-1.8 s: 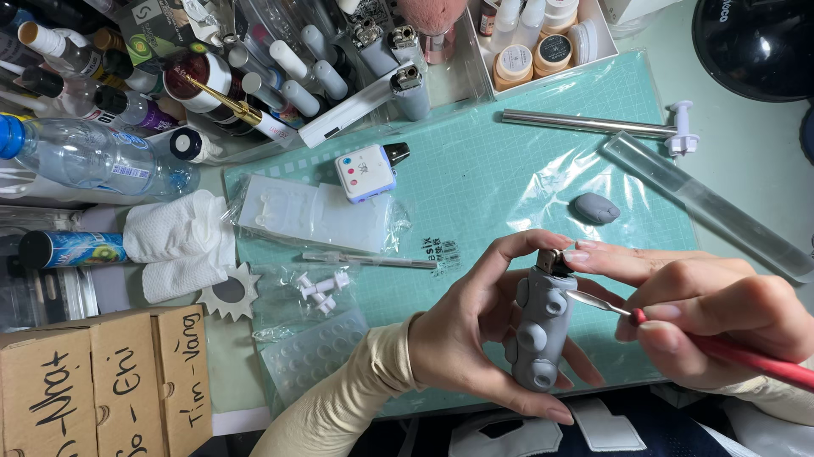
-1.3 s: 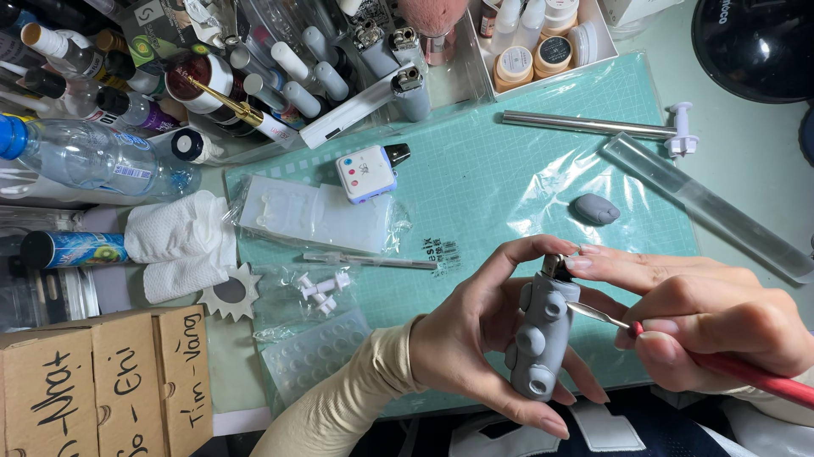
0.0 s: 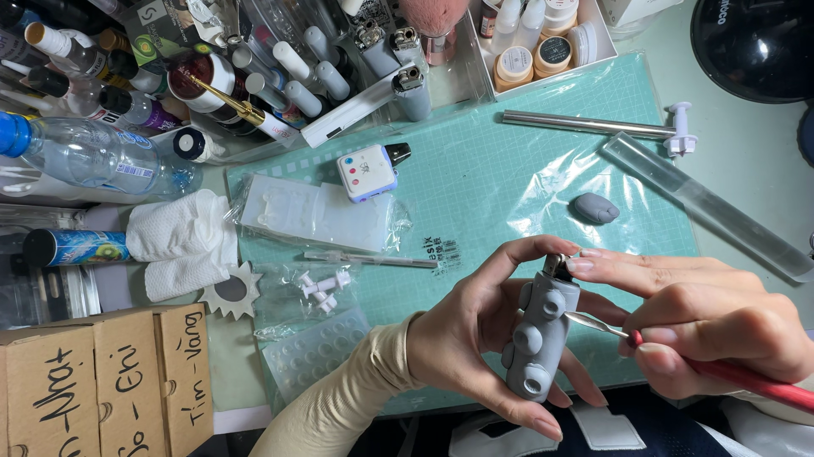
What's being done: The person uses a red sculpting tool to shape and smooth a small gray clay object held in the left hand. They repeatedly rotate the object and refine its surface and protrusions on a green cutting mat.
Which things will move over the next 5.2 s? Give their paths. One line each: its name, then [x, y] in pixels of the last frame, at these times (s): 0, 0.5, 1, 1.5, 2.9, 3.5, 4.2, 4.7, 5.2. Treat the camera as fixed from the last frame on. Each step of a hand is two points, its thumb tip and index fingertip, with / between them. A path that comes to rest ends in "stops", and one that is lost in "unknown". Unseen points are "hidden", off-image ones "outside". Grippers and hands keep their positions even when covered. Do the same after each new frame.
gray clay-covered lighter: [541, 331] [542, 330] [544, 328] [547, 333] [538, 296] stops
red-handled sculpting tool: [717, 368] [716, 370] [725, 321] [728, 317] [713, 314] [707, 307] [708, 313] [704, 324] [705, 327]
left hand: [541, 431]/[570, 261] [540, 432]/[564, 262] [548, 424]/[570, 252] [549, 427]/[572, 257] [564, 381]/[540, 220] [565, 383]/[541, 224] [569, 384]/[542, 226] [573, 374]/[539, 226] [575, 364]/[536, 227]
right hand: [640, 334]/[667, 329] [634, 330]/[663, 327] [666, 318]/[694, 314] [653, 313]/[689, 312] [643, 293]/[664, 291] [640, 282]/[656, 294] [638, 289]/[651, 281] [627, 287]/[656, 304] [628, 286]/[654, 299]

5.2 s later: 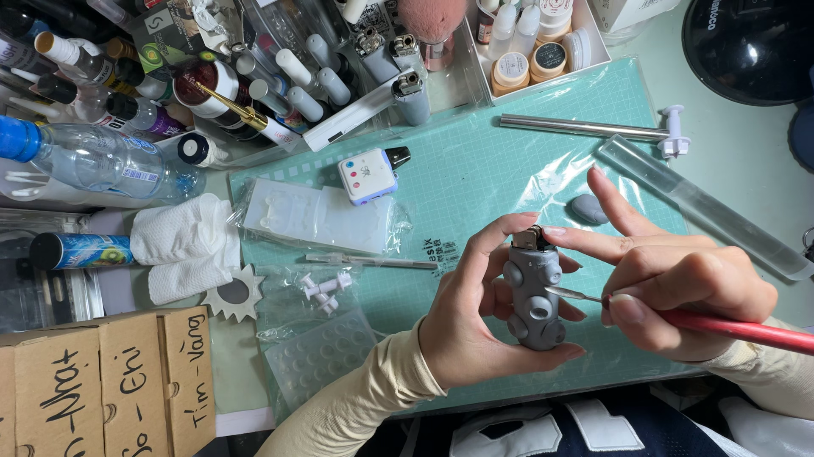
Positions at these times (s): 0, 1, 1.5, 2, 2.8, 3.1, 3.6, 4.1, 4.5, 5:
gray clay-covered lighter: [534, 291] [536, 291] [535, 292] [539, 306] [545, 340] [546, 348] [545, 348] [545, 339] [553, 350] [547, 331]
red-handled sculpting tool: [693, 321] [694, 330] [691, 330] [703, 338] [736, 338] [751, 330] [750, 336] [729, 357] [735, 377] [763, 372]
left hand: [571, 361]/[531, 227] [571, 360]/[529, 228] [571, 361]/[529, 229] [567, 384]/[541, 238] [545, 440]/[570, 269] [539, 448]/[571, 281] [541, 447]/[570, 278] [547, 438]/[571, 266] [553, 450]/[572, 286] [565, 421]/[554, 252]
right hand: [620, 284]/[645, 296] [619, 293]/[650, 299] [619, 290]/[646, 298] [625, 301]/[659, 313] [658, 332]/[687, 327] [669, 323]/[698, 326] [670, 323]/[697, 334] [642, 321]/[683, 334] [675, 334]/[690, 335] [725, 350]/[717, 344]

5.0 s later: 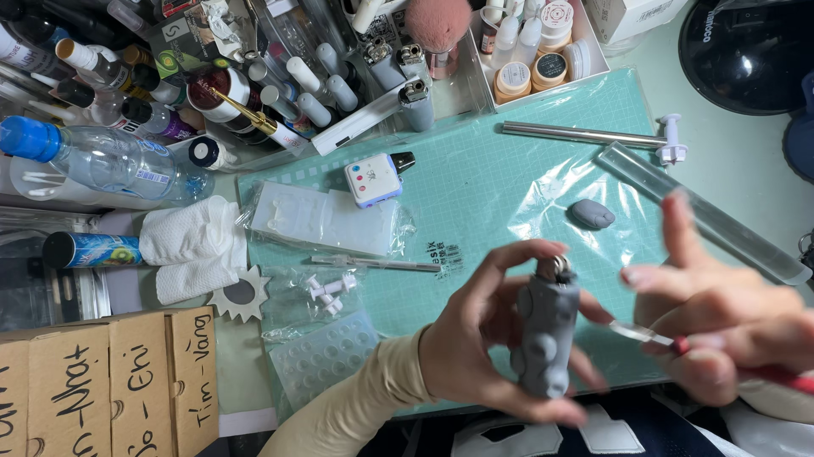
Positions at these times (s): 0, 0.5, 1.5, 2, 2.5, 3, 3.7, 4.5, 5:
gray clay-covered lighter: [547, 330] [533, 292] [524, 277] [533, 289] [538, 301] [539, 302] [539, 302] [548, 309] [552, 317]
red-handled sculpting tool: [755, 369] [695, 361] [703, 267] [681, 279] [684, 274] [683, 276] [684, 275] [695, 271] [672, 274]
left hand: [565, 418]/[553, 254] [573, 350]/[519, 225] [574, 343]/[490, 207] [560, 323]/[521, 226] [550, 340]/[544, 244] [556, 339]/[546, 245] [558, 338]/[541, 246] [564, 422]/[540, 227] [560, 446]/[561, 249]
right hand: [719, 348]/[711, 343] [597, 334]/[630, 319] [648, 294]/[643, 282] [631, 324]/[630, 299] [639, 328]/[633, 302] [632, 327]/[627, 300] [633, 330]/[630, 304] [671, 297]/[663, 304] [630, 318]/[639, 317]

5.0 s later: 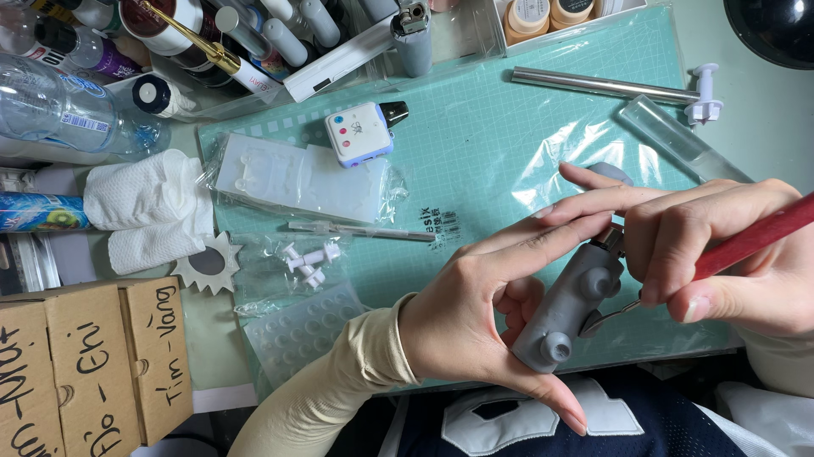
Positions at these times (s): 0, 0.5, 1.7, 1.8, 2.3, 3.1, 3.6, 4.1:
gray clay-covered lighter: [570, 301] [570, 309] [561, 319] [560, 318] [557, 320] [557, 320] [554, 322] [549, 325]
red-handled sculpting tool: [725, 255] [726, 259] [710, 276] [708, 274] [705, 275] [707, 265] [706, 270] [701, 284]
left hand: [575, 448]/[584, 220] [573, 455]/[593, 227] outside/[592, 252] outside/[594, 251] outside/[597, 260] [563, 456]/[590, 260] [557, 451]/[591, 265] outside/[593, 267]
right hand: [670, 308]/[672, 301] [683, 318]/[672, 306] [661, 344]/[662, 327] [655, 340]/[663, 325] [655, 337]/[663, 323] [653, 324]/[666, 316] [656, 331]/[666, 322] [651, 349]/[655, 330]

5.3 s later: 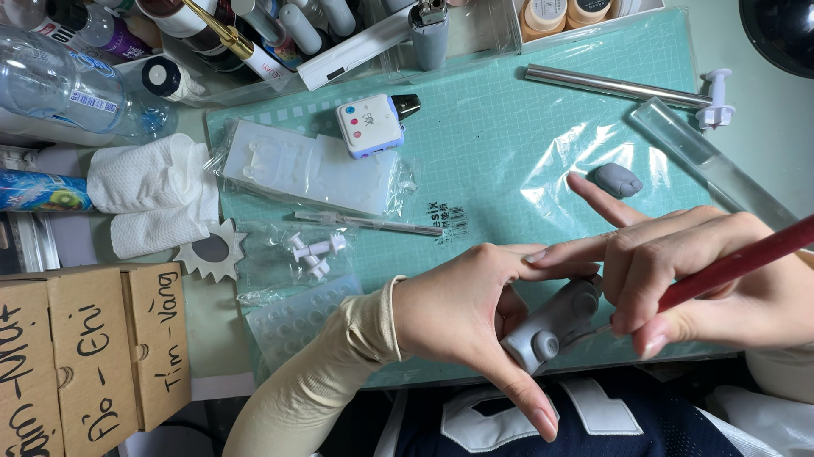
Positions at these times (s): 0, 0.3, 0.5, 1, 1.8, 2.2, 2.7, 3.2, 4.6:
gray clay-covered lighter: [553, 325] [554, 326] [557, 328] [556, 331] [554, 333] [556, 254] [566, 262] [567, 264] [567, 279]
red-handled sculpting tool: [697, 283] [689, 286] [699, 274] [688, 291] [688, 277] outside [775, 342] [762, 345] [768, 321]
left hand: [548, 436]/[590, 295] [556, 441]/[585, 307] [549, 439]/[583, 310] [552, 441]/[557, 336] [552, 445]/[571, 320] [557, 365]/[569, 178] [578, 373]/[558, 147] [586, 353]/[565, 163] [574, 390]/[584, 179]
right hand: [632, 351]/[644, 339] [634, 350]/[647, 343] [648, 342]/[656, 329] [634, 362]/[642, 345] [638, 343]/[654, 336] outside/[789, 181] [686, 358]/[693, 323] [662, 352]/[671, 316] [693, 339]/[680, 306]

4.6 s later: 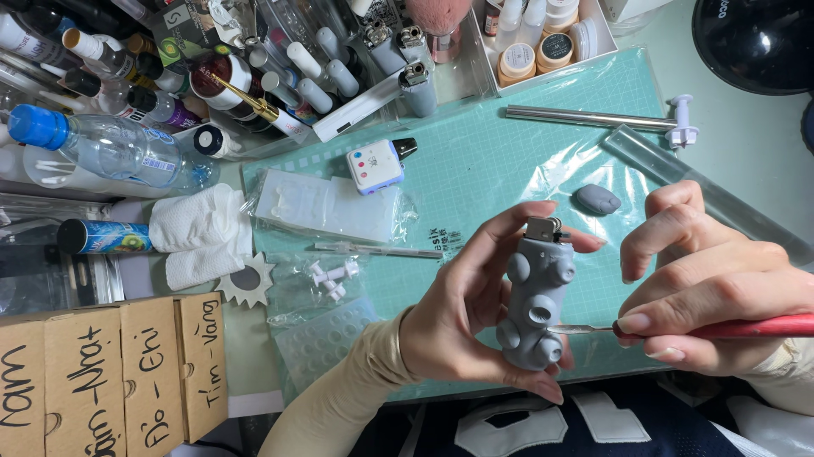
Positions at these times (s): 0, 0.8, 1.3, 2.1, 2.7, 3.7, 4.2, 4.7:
gray clay-covered lighter: [535, 297] [533, 304] [537, 308] [537, 308] [537, 309] [536, 314] [527, 304] [527, 321]
red-handled sculpting tool: [717, 329] [729, 331] [727, 336] [726, 340] [728, 343] [730, 349] [760, 367] [718, 342]
left hand: [547, 396]/[544, 211] [530, 409]/[545, 223] [533, 414]/[550, 228] [533, 416]/[550, 226] [532, 419]/[547, 225] [538, 422]/[548, 229] [557, 378]/[510, 234] [550, 359]/[509, 277]
right hand: [656, 349]/[642, 319] [663, 360]/[651, 322] [660, 361]/[647, 320] [656, 363]/[651, 323] [650, 362]/[645, 325] [655, 368]/[650, 330] [666, 368]/[682, 339] [648, 351]/[645, 334]

